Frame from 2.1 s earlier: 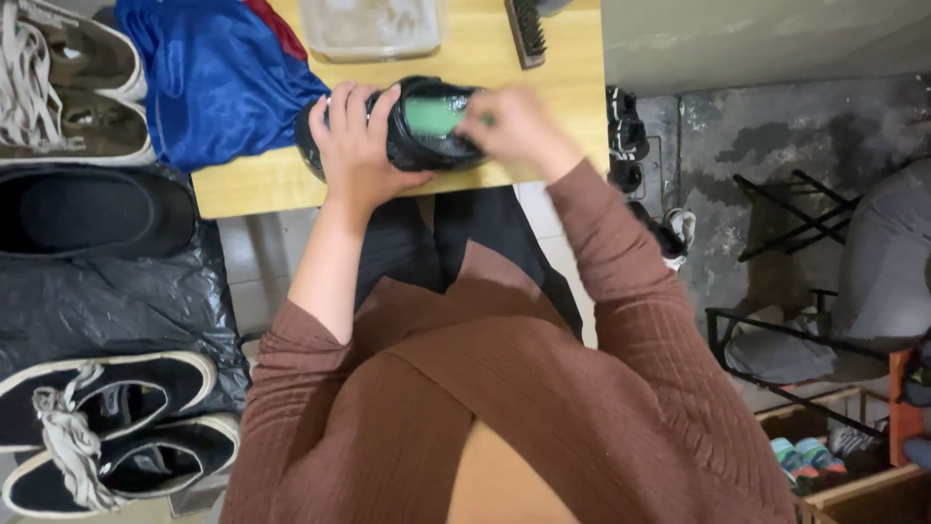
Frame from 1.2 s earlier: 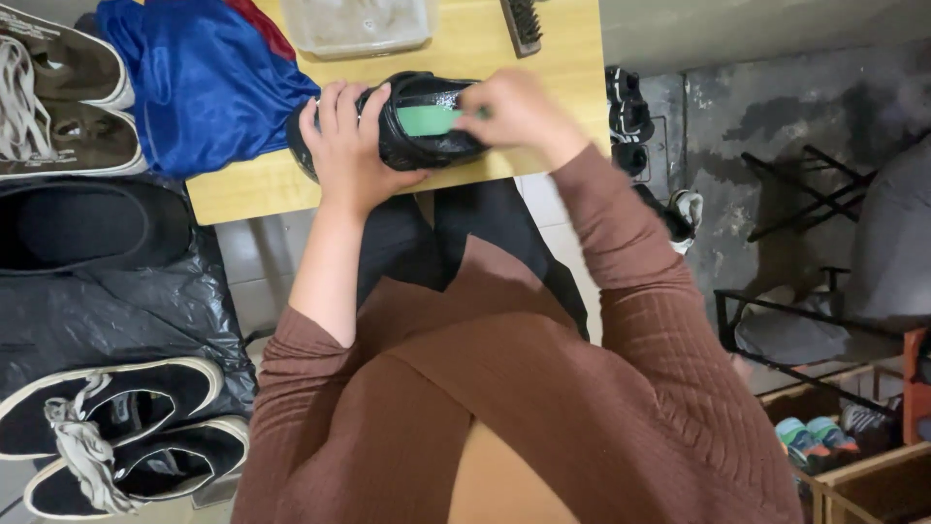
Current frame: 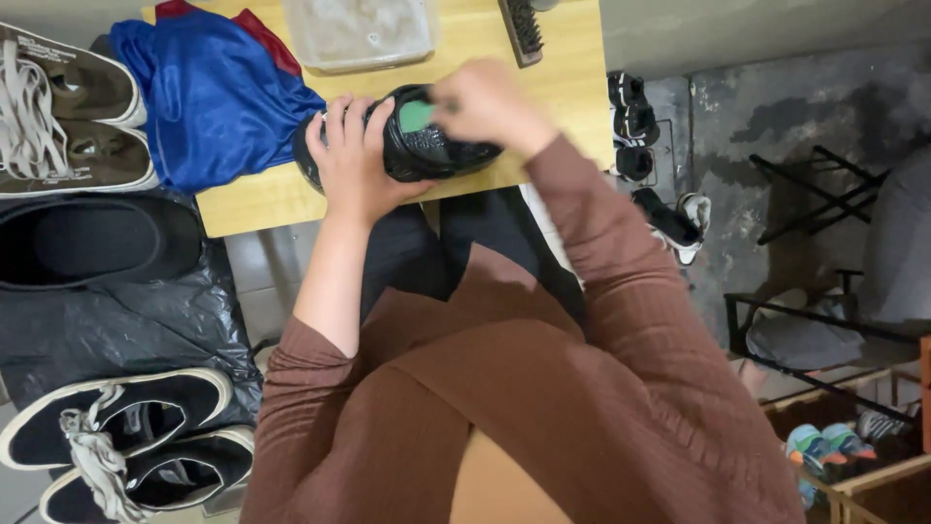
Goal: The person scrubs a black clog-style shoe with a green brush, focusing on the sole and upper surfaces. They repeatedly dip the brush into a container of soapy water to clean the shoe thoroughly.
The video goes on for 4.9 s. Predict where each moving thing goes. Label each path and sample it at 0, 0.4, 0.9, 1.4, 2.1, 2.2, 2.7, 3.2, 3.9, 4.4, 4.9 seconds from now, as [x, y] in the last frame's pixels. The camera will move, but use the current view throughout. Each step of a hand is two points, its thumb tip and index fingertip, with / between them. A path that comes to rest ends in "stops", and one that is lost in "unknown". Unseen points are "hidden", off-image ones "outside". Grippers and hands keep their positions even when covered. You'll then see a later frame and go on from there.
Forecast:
green scrub brush: [423, 114] [443, 110] [419, 105] [416, 116] [410, 131] [422, 137] [446, 133] [433, 147] [522, 110] [442, 147] [456, 143]
right hand: [437, 113]/[460, 116] [456, 110]/[467, 109] [436, 113]/[455, 115] [417, 114]/[431, 114] [424, 114]/[427, 130] [411, 132]/[424, 129] [457, 104]/[481, 122] [422, 129]/[445, 136] [546, 104]/[547, 105] [438, 142]/[466, 129] [475, 146]/[486, 135]

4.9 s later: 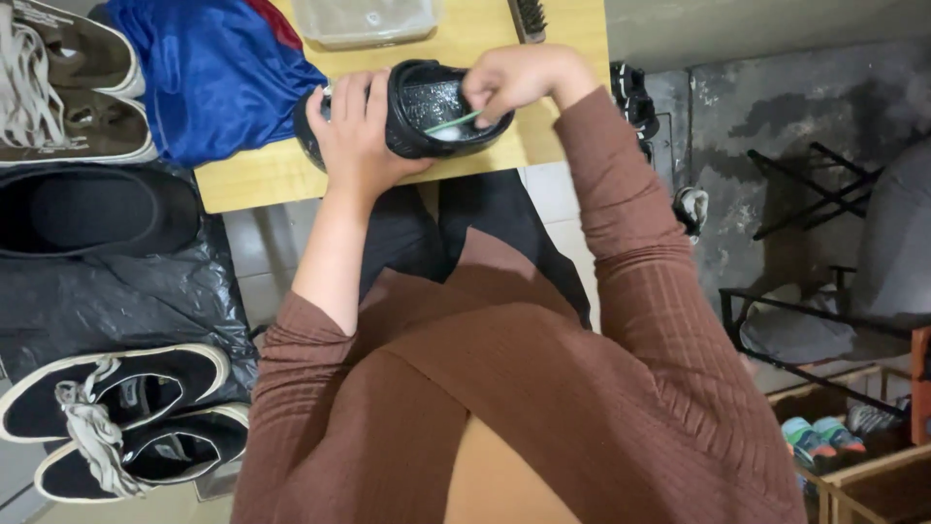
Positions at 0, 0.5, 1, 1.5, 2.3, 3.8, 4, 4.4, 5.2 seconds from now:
green scrub brush: [461, 122] [467, 121] [426, 124] [428, 126] [431, 129] [465, 125] [490, 109] [500, 101] [490, 93]
right hand: [480, 126]/[492, 115] [493, 116]/[509, 108] [432, 124]/[452, 121] [422, 121]/[423, 123] [438, 134]/[471, 113] [482, 121]/[511, 117] [511, 97]/[536, 90] [530, 88]/[537, 90] [516, 91]/[535, 89]

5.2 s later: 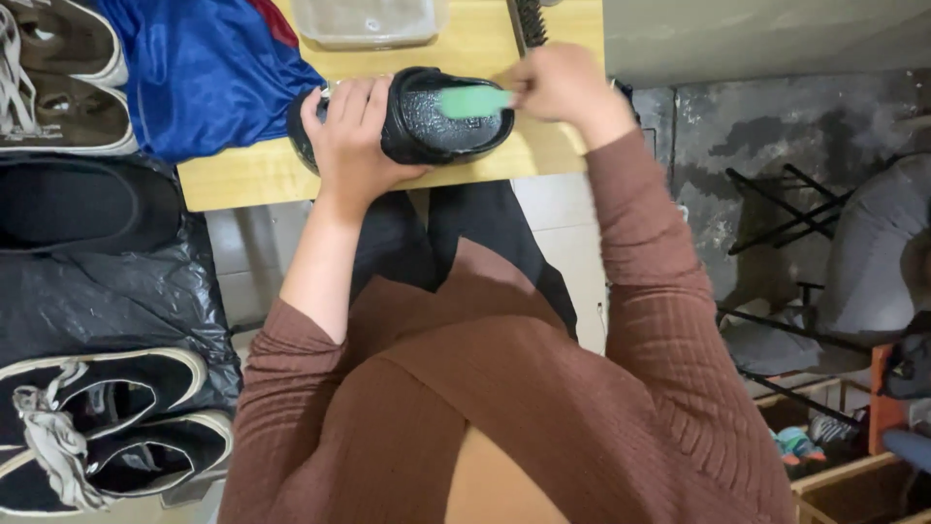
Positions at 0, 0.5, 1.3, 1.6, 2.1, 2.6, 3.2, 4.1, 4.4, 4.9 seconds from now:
green scrub brush: [489, 100] [499, 97] [448, 89] [433, 88] [411, 96] [413, 101] [447, 104] [458, 124] [467, 131] [503, 125]
right hand: [515, 100]/[534, 99] [534, 92]/[553, 93] [494, 92]/[484, 98] [475, 92]/[469, 93] [431, 92]/[437, 103] [427, 95]/[442, 108] [447, 113]/[456, 99] [469, 129]/[464, 115] [483, 128]/[480, 123] [557, 100]/[542, 112]

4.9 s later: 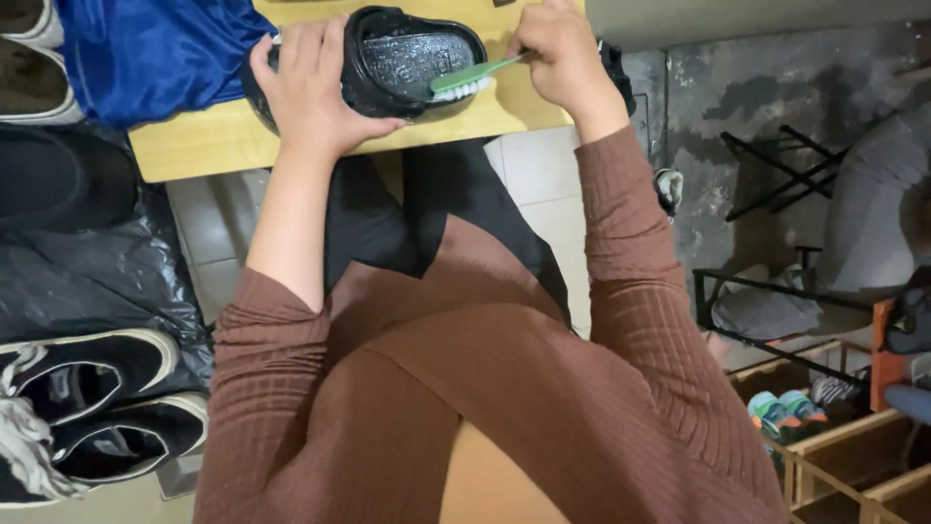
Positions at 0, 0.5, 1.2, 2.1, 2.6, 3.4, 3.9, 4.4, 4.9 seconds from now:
green scrub brush: [477, 73] [469, 74] [485, 65] [416, 52] [447, 63] [475, 46] [439, 33] [407, 24] [387, 22]
right hand: [534, 41]/[517, 55] [521, 54]/[506, 69] [496, 45]/[537, 59] [421, 56]/[450, 61] [453, 61]/[480, 63] [492, 44]/[511, 39] [441, 29]/[477, 26] [408, 16]/[455, 33] [398, 10]/[421, 27]

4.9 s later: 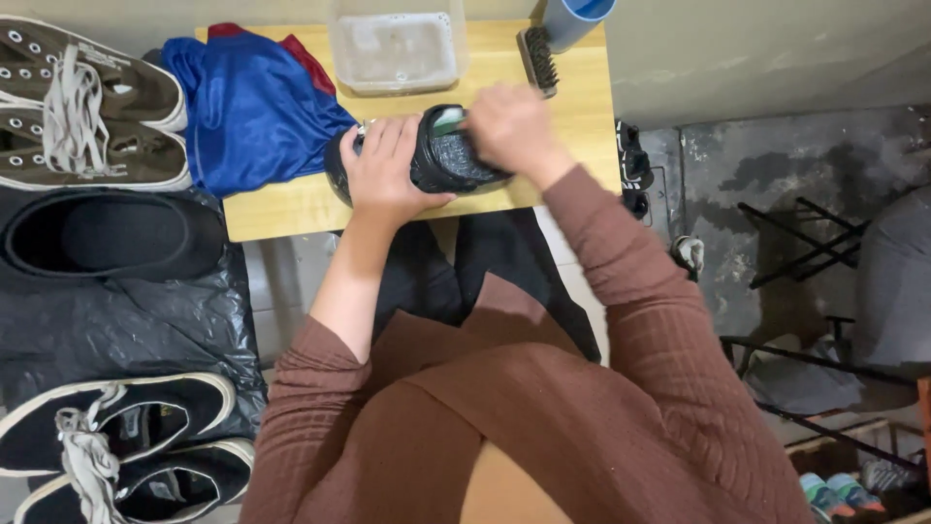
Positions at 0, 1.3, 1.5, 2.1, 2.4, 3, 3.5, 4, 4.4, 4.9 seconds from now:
green scrub brush: [454, 119] [529, 138] [484, 131] [477, 168] [491, 167] hidden hidden hidden hidden [435, 140]
right hand: [464, 110]/[481, 123] [542, 129]/[566, 148] [493, 128]/[514, 133] [480, 169]/[519, 167] [498, 163]/[533, 156] [442, 155]/[460, 158] [435, 160]/[446, 169] [426, 155]/[422, 161] [425, 144]/[431, 156] [442, 139]/[441, 148]

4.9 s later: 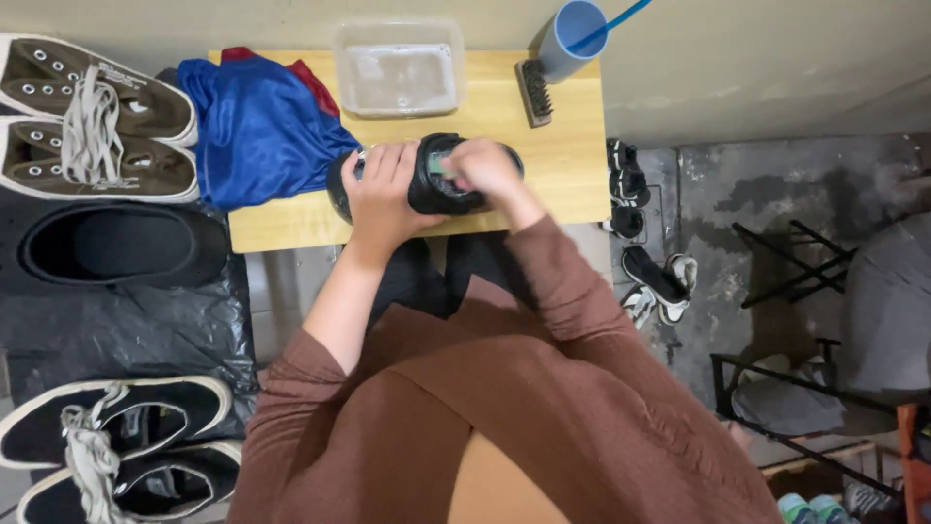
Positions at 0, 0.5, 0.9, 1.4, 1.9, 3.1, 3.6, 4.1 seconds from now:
green scrub brush: [438, 164] [453, 183] [455, 185] [554, 130] [440, 76] [481, 145] [481, 193] [483, 143]
left hand: [458, 208]/[416, 144] [447, 213]/[420, 143] [457, 207]/[420, 143] [466, 225]/[429, 139] [454, 203]/[436, 171] [447, 202]/[436, 217] stops
right hand: [445, 164]/[443, 172] [466, 182]/[472, 187] [458, 183]/[466, 186] [571, 157]/[564, 163] [455, 88]/[468, 86] [496, 156]/[508, 166] [497, 195]/[510, 206] [493, 156]/[510, 166]

